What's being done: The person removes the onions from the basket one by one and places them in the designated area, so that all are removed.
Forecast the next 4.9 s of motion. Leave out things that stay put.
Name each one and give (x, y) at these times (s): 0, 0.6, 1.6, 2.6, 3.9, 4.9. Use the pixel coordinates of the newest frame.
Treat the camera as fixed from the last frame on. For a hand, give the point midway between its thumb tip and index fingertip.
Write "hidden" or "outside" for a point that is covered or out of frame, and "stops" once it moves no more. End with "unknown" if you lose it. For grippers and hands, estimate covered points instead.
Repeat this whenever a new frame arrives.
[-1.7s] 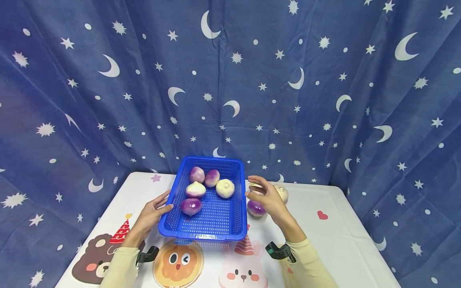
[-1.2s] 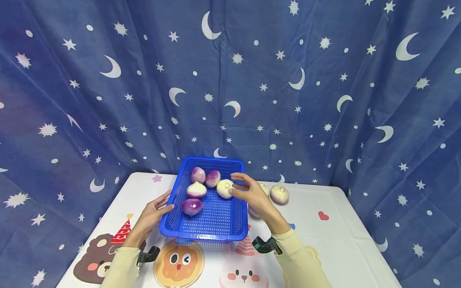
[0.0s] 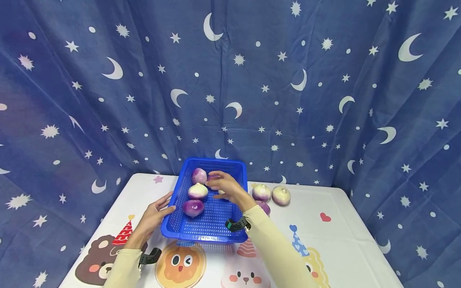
white and purple onion: (198, 191) (198, 191) (197, 191) (194, 181) (204, 179) (238, 191)
right hand: (206, 180) (203, 187) (196, 189) (196, 180) (210, 179) (242, 191)

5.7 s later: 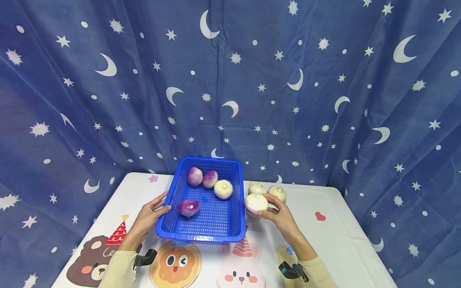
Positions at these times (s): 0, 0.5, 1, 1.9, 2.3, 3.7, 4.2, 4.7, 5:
white and purple onion: (256, 203) (267, 206) (277, 206) (278, 211) stops
right hand: (260, 203) (271, 207) (281, 206) (281, 209) (280, 209) (264, 183) (236, 183) (212, 186) (201, 188)

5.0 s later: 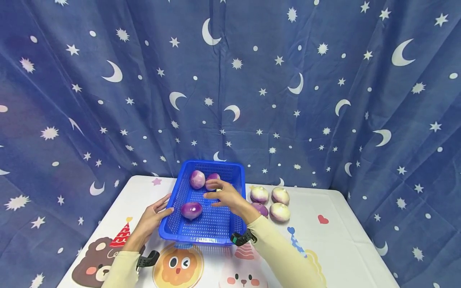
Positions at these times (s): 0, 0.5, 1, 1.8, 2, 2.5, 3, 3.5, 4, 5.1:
glossy purple onion: (192, 210) (192, 210) (191, 210) (191, 206) (193, 201) (202, 193) (218, 193) (236, 194) (257, 194) (297, 190)
right hand: (203, 190) (196, 197) (192, 202) (191, 202) (194, 197) (203, 191) (220, 191) (238, 192) (259, 193) (298, 190)

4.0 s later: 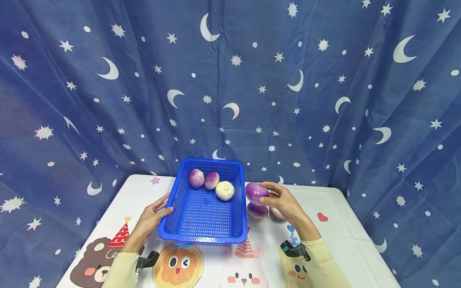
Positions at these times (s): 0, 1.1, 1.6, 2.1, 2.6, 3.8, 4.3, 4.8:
glossy purple onion: (256, 193) (297, 189) (299, 193) (301, 196) (298, 199) stops
right hand: (259, 192) (298, 189) (301, 191) (303, 194) (300, 196) (305, 186) (287, 185) (267, 185)

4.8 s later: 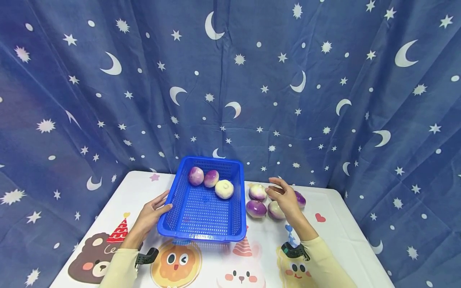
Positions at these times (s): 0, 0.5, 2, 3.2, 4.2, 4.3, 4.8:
right hand: (267, 184) (250, 184) (220, 179) (216, 183) (213, 195) (213, 194) (212, 191)

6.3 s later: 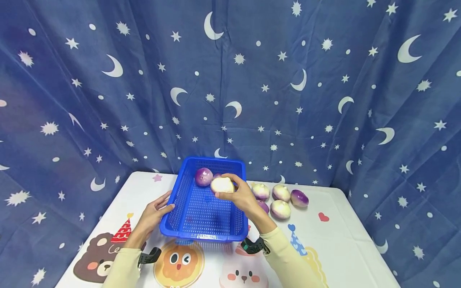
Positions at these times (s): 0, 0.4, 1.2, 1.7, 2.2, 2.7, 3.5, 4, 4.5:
pale white onion: (223, 186) (230, 188) (252, 190) (264, 195) (277, 199) (289, 202) (300, 209) (304, 214) (304, 214)
right hand: (218, 186) (225, 186) (248, 187) (260, 192) (274, 197) (286, 199) (298, 207) (302, 212) (304, 212)

